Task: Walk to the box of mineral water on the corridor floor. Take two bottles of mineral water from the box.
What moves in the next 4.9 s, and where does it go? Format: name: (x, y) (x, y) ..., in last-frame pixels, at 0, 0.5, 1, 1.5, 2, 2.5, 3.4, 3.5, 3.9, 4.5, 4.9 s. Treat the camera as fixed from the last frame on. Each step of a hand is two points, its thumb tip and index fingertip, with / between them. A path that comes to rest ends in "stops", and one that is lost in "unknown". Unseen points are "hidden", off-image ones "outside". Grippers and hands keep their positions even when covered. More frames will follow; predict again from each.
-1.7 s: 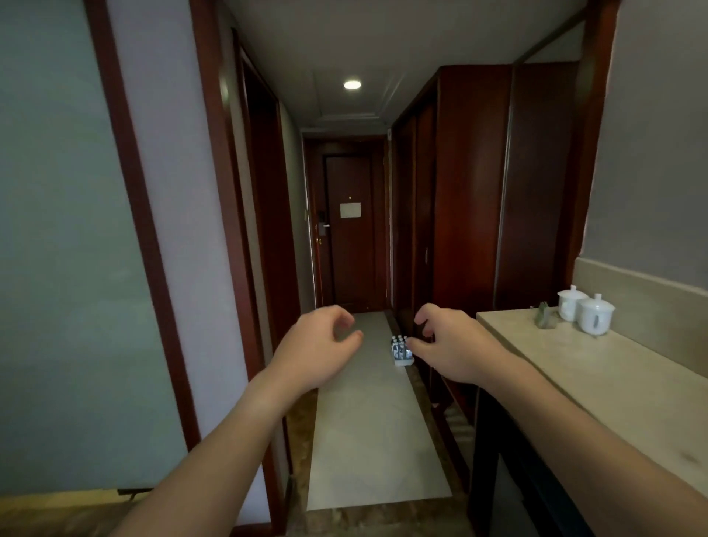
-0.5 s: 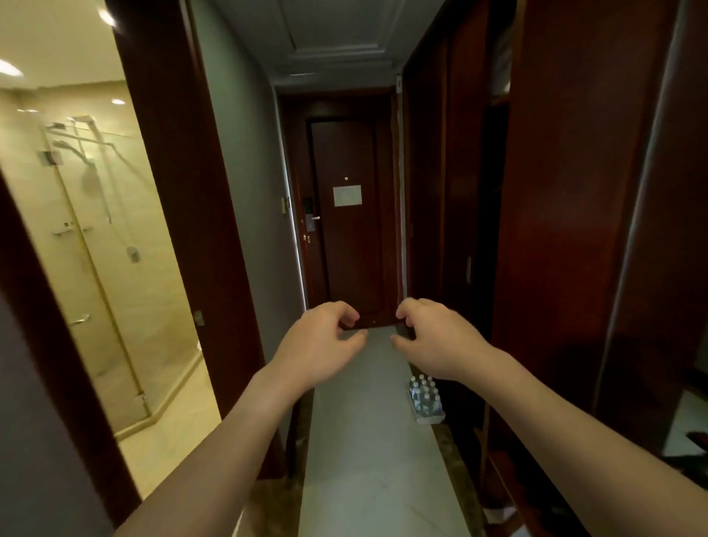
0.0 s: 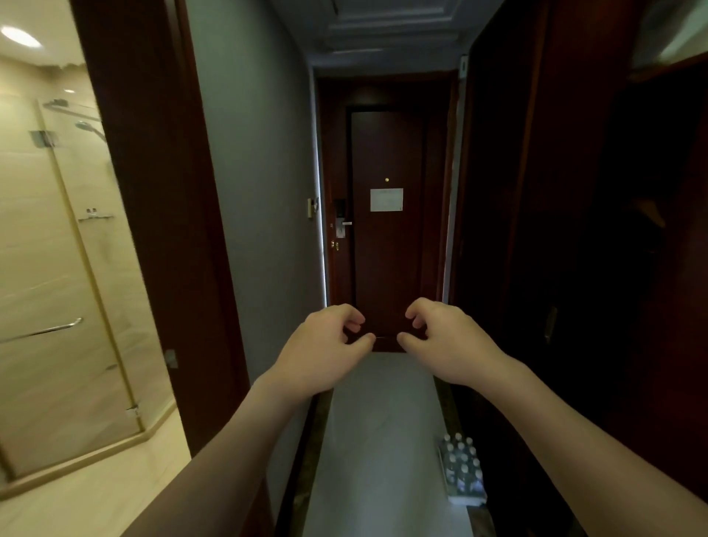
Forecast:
clear water bottle with white cap: hidden hidden hidden (444, 413) (444, 413) (449, 456) (458, 417) (460, 387) (471, 269) (463, 207) (493, 215)
clear water bottle with white cap: hidden hidden hidden (453, 419) (453, 419) (460, 464) (469, 421) (471, 393) (481, 272) (480, 207) (489, 210)
left hand: (376, 333)/(370, 319) (385, 248)/(384, 243) (415, 247)/(414, 245) (442, 277)/(445, 276) (451, 339)/(456, 337) (451, 465)/(454, 451) (460, 428)/(462, 414) (464, 397)/(466, 385) (479, 279)/(479, 265) (481, 211)/(480, 201) (507, 219)/(516, 208)
right hand: (395, 332)/(403, 309) (383, 243)/(391, 236) (428, 249)/(435, 245) (452, 281)/(461, 281) (462, 344)/(468, 348) (458, 464)/(468, 467) (461, 419)/(472, 420) (466, 393)/(476, 390) (478, 269)/(490, 269) (486, 201)/(494, 199) (507, 209)/(515, 206)

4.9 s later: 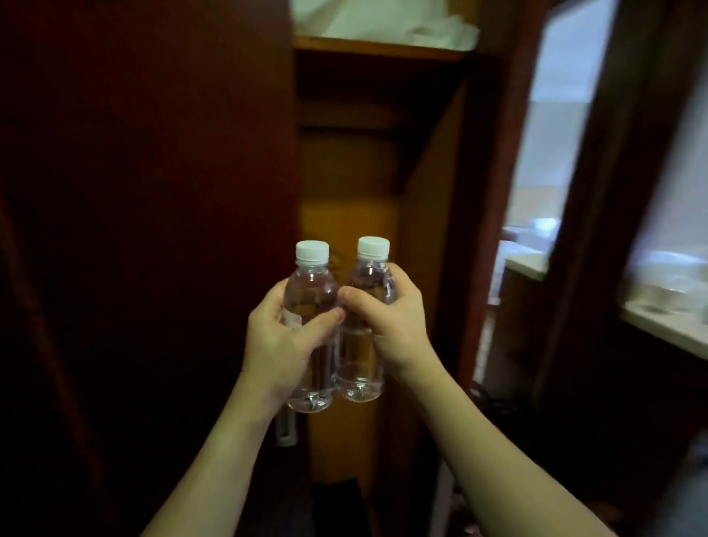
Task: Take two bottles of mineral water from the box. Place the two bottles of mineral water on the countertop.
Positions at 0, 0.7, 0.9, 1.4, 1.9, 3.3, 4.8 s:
clear water bottle with white cap: (311, 329) outside outside outside outside outside (699, 280)
clear water bottle with white cap: (366, 321) outside outside outside outside outside outside
left hand: (360, 318)/(344, 286) outside outside outside outside outside outside/(704, 285)
right hand: (359, 295)/(372, 282) outside outside outside outside outside outside

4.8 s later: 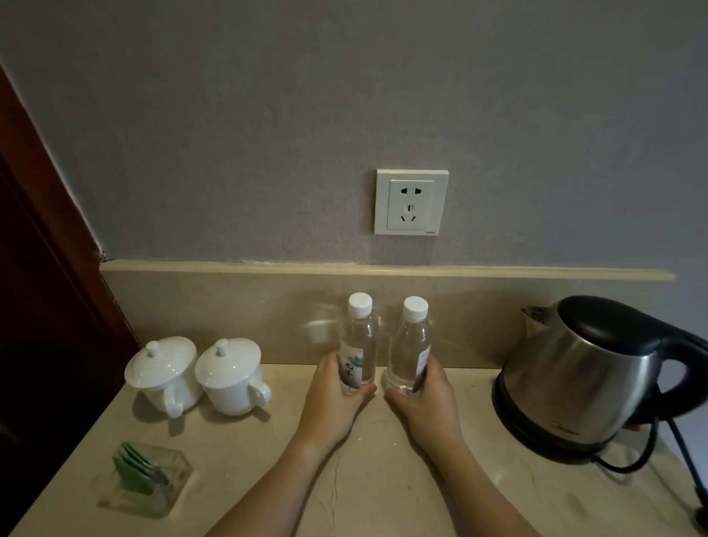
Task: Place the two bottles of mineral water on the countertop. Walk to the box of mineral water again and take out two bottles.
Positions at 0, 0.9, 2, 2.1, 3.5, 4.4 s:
clear water bottle with white cap: (357, 347) (359, 342) (365, 334) stops
left hand: (376, 386)/(355, 362) (384, 380)/(358, 355) outside outside unknown
right hand: (385, 390)/(404, 358) (382, 391)/(402, 361) outside outside unknown

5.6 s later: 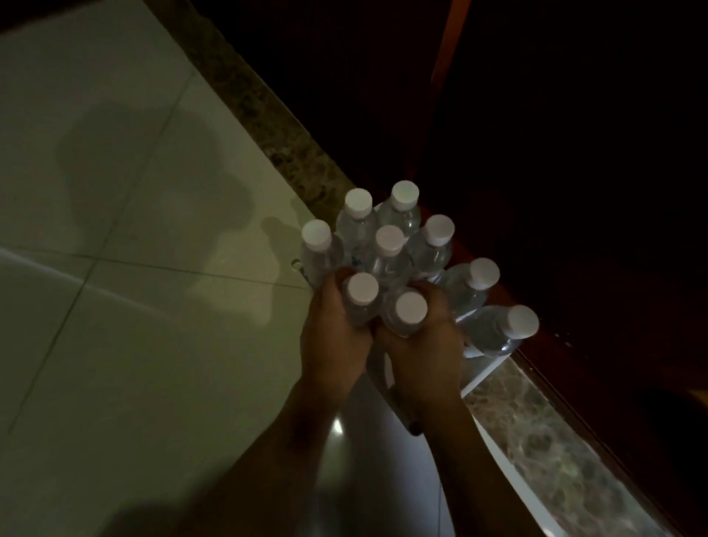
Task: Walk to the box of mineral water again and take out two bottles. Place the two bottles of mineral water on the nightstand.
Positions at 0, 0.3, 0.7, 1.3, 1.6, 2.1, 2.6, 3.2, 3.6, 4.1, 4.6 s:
clear water bottle with white cap: (361, 301) (416, 147) hidden hidden hidden hidden hidden hidden hidden hidden hidden
clear water bottle with white cap: (404, 314) (639, 127) hidden hidden hidden hidden hidden hidden hidden hidden hidden
left hand: (383, 307)/(360, 270) (509, 220)/(388, 92) unknown
right hand: (373, 297)/(392, 281) (489, 166)/(581, 95) unknown

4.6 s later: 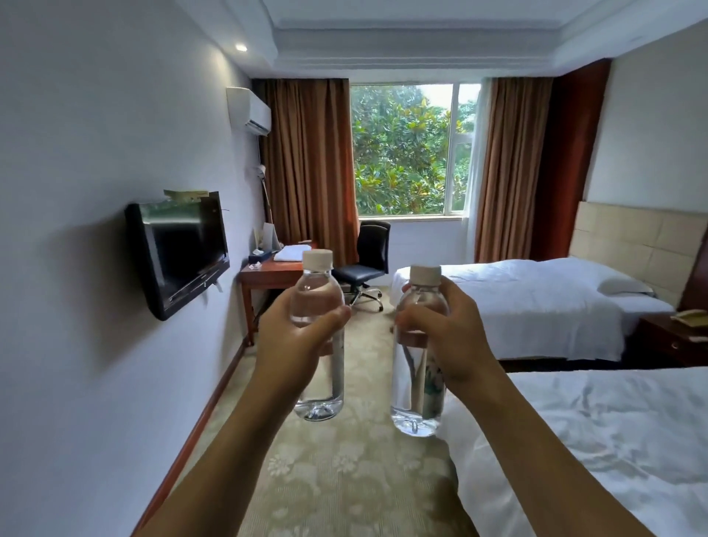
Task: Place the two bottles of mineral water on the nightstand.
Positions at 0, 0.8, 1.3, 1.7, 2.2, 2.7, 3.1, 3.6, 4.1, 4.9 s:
clear water bottle with white cap: (317, 337) (321, 227) (356, 210) (393, 202) (460, 202) (513, 208) (557, 203) (621, 209) (694, 225) outside
clear water bottle with white cap: (420, 352) (353, 232) (375, 212) (410, 202) (471, 204) (520, 210) (569, 203) (629, 210) (704, 228) outside
left hand: (345, 303)/(339, 285) (334, 216)/(329, 210) (364, 205)/(361, 202) (401, 198)/(398, 195) (468, 200)/(467, 195) (520, 206)/(521, 201) (563, 204)/(563, 198) (628, 208)/(631, 201) (700, 226)/(703, 220) outside
right hand: (398, 306)/(399, 280) (346, 219)/(348, 213) (370, 206)/(371, 201) (406, 197)/(408, 194) (472, 198)/(477, 195) (522, 204)/(526, 202) (570, 199)/(573, 195) (631, 205)/(635, 203) (703, 226)/outside outside

